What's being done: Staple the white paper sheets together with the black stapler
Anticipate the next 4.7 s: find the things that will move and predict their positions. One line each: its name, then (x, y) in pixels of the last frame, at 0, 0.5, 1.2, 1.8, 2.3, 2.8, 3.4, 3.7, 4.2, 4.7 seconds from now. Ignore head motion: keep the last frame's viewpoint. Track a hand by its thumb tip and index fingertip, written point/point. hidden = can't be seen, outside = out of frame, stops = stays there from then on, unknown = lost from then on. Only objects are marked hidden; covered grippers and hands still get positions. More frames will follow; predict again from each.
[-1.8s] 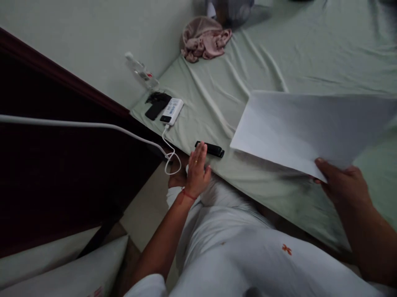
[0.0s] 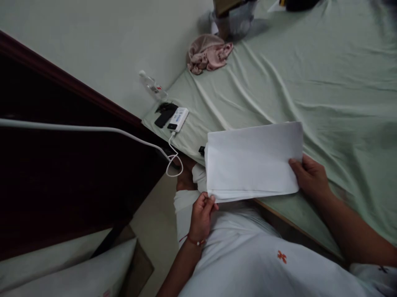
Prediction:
stack of white paper sheets: (254, 162) (257, 157) (261, 157) (261, 157) (261, 163) (255, 167) (260, 161) (261, 161) (259, 163) (255, 166)
left hand: (216, 194)/(212, 201) (208, 189)/(214, 189) (217, 186)/(210, 183) (217, 187)/(207, 177) (211, 185)/(214, 184) (211, 183)/(208, 194) (214, 185)/(209, 194) (212, 183)/(208, 194) (211, 181)/(208, 181) (212, 179)/(214, 177)
right hand: (288, 159)/(288, 163) (292, 158)/(293, 163) (295, 157)/(298, 154) (297, 156)/(299, 155) (297, 157)/(298, 155) (290, 159)/(289, 157) (295, 156)/(296, 154) (293, 155)/(297, 154) (293, 156)/(292, 155) (287, 160)/(287, 156)

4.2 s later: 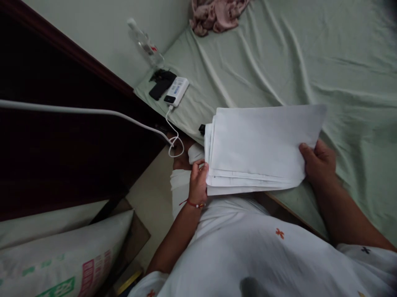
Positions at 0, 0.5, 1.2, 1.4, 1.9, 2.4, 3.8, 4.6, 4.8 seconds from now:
stack of white paper sheets: (262, 148) (257, 151) (269, 141) (296, 124) (304, 135) (307, 152) (308, 155) (305, 160) (314, 126)
left hand: (210, 162)/(206, 163) (211, 161)/(213, 159) (218, 157)/(217, 156) (228, 140)/(225, 138) (246, 136)/(242, 134) (254, 148)/(253, 138) (252, 144)/(253, 139) (252, 146)/(250, 142) (251, 136)/(248, 140)
right hand: (298, 144)/(297, 143) (292, 147)/(291, 144) (296, 151)/(301, 139) (319, 148)/(331, 133) (321, 155)/(332, 140) (330, 159)/(338, 155) unknown

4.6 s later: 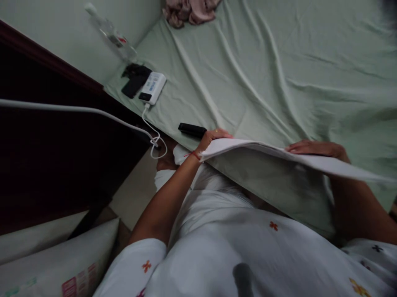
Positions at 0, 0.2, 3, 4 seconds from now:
stack of white paper sheets: (282, 153) (289, 121) (275, 130) (268, 135)
left hand: (233, 143)/(232, 139) (231, 133)/(230, 137) (225, 141)/(220, 148) (225, 151)/(219, 159)

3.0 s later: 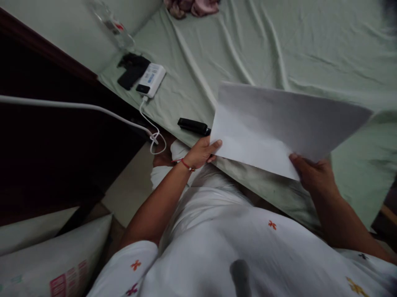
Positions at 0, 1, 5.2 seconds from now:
stack of white paper sheets: (276, 129) (269, 134) (241, 112)
left hand: (226, 138)/(220, 145) (226, 149)/(219, 157) unknown

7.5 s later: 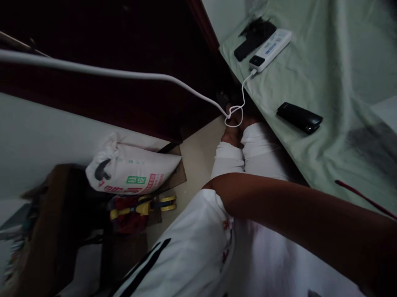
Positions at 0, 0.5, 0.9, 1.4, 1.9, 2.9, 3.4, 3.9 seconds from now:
stack of white paper sheets: (388, 113) (391, 140) (395, 166) outside outside outside outside outside

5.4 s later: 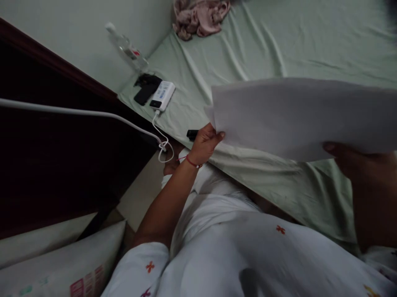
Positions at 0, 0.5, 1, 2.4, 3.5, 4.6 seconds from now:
stack of white paper sheets: (298, 118) (298, 134) (299, 124) (276, 123) (268, 129) (269, 136)
left hand: (229, 134)/(223, 124) (241, 138)/(234, 133) (236, 136)/(233, 141) (227, 141)/(224, 154) (223, 145)/(219, 155) (222, 146)/(215, 154)

